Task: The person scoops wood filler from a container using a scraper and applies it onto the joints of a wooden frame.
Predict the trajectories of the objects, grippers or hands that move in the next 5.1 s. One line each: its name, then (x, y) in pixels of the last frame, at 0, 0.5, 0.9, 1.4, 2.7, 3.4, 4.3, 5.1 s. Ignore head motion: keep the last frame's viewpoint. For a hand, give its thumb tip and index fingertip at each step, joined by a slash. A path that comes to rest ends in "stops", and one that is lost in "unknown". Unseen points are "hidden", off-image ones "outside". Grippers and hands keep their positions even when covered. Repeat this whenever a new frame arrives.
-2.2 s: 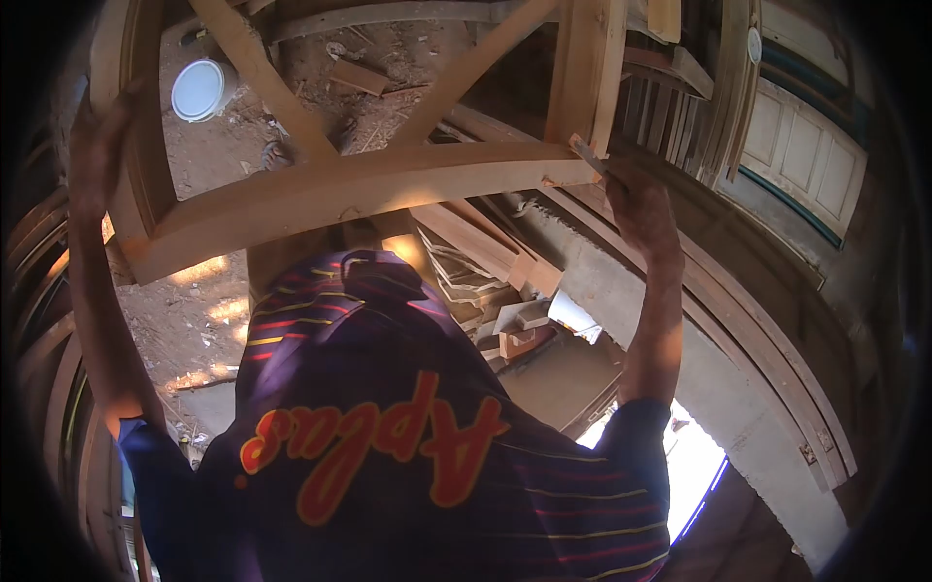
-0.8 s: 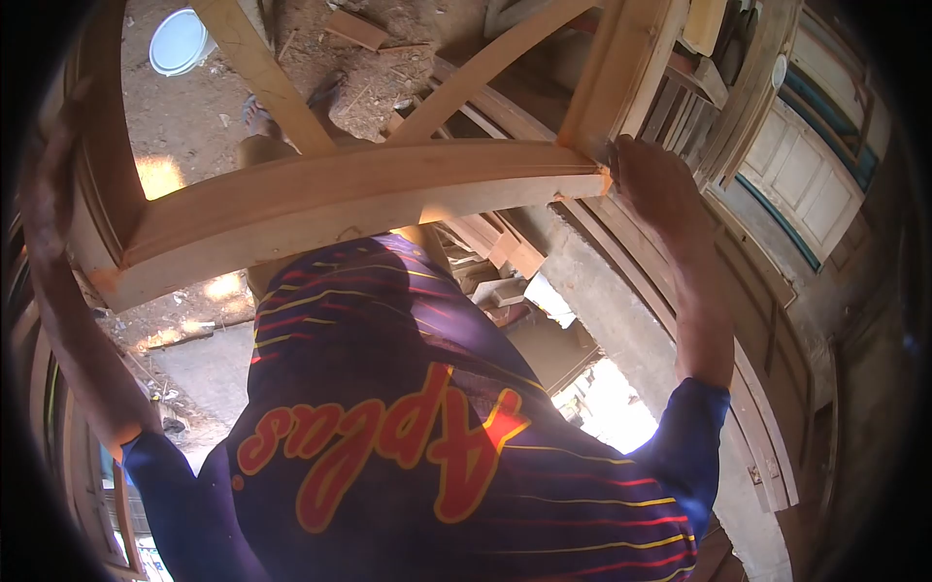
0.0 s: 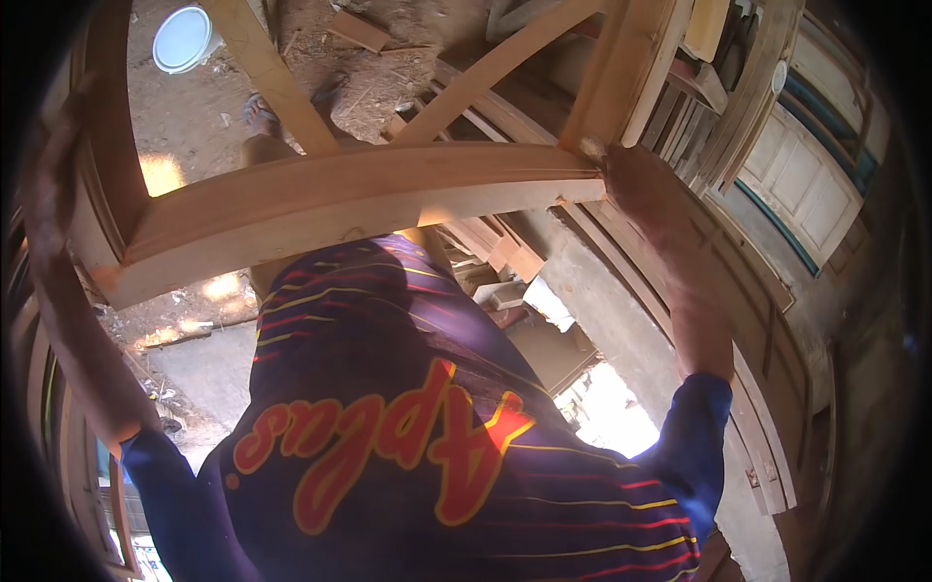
metal putty scraper: (599, 154) (599, 147) (592, 147) (604, 175) (605, 162) (595, 147) (609, 159) (598, 143)
right hand: (611, 164)/(619, 165) (613, 161)/(618, 158) (605, 160)/(609, 156) (618, 200)/(622, 200) (615, 159)/(626, 172) (610, 154)/(618, 156) (610, 162)/(622, 160) (612, 145)/(618, 146)

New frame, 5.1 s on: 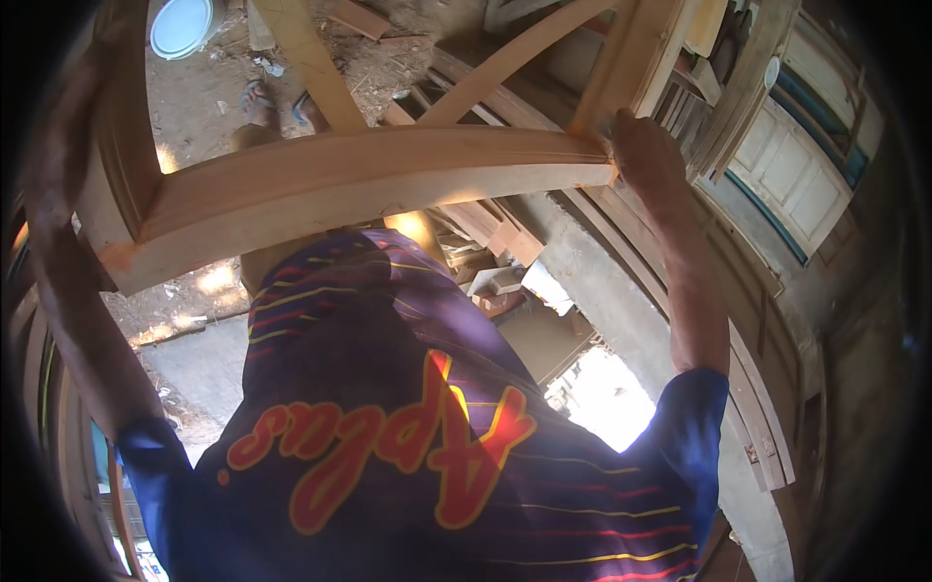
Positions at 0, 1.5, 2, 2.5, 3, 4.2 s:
metal putty scraper: (610, 132) (604, 138) (608, 123) (606, 150) (678, 125) (681, 74)
right hand: (623, 134)/(628, 136) (609, 144)/(616, 142) (618, 133)/(622, 129) (619, 161)/(621, 156) (681, 148)/(672, 149) (674, 99)/(686, 81)

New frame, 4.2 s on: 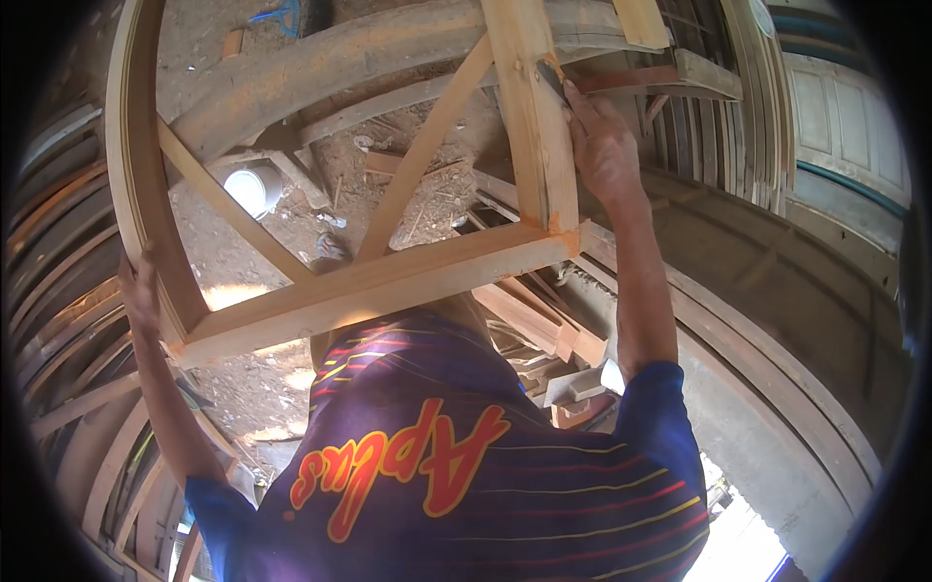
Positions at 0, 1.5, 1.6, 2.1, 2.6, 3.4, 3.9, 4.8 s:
metal putty scraper: (558, 84) (553, 278) (526, 294) (298, 325) (225, 315) (295, 346) (283, 348) (338, 365)
left hand: (149, 243)/(146, 236) (152, 247)/(152, 236) (144, 236)/(151, 227) (149, 311)/(173, 304) (140, 341)/(161, 313) (161, 314)/(187, 320) (163, 322)/(186, 316) (160, 310)/(187, 309)
right hand: (573, 116)/(569, 87) (562, 307)/(558, 269) (531, 328)/(530, 289) (312, 367)/(311, 329) (241, 350)/(235, 315) (294, 371)/(292, 344) (290, 369)/(282, 349) (337, 380)/(333, 379)

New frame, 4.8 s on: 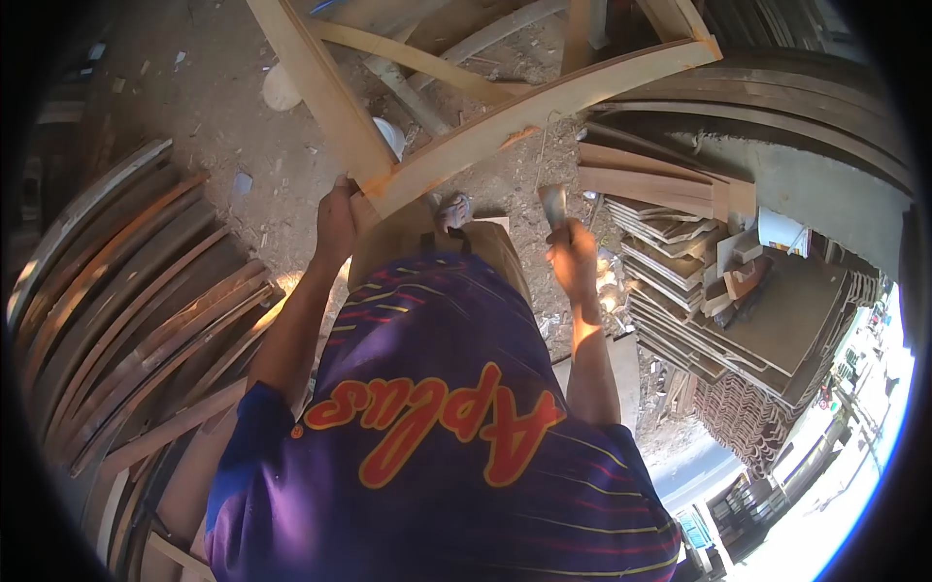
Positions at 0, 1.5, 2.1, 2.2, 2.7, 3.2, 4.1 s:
metal putty scraper: (555, 210) (410, 129) (408, 132) (407, 132) (406, 134) (397, 127) (391, 99)
left hand: (336, 175)/(368, 180) (332, 149)/(340, 107) (330, 135)/(341, 110) (331, 147)/(345, 119) (332, 167)/(344, 143) (332, 163)/(344, 140) (332, 168)/(340, 148)
right hand: (559, 225)/(550, 232) (434, 131)/(431, 129) (391, 147)/(391, 152) (396, 147)/(397, 153) (425, 130)/(418, 134) (414, 128)/(407, 120) (404, 96)/(402, 94)

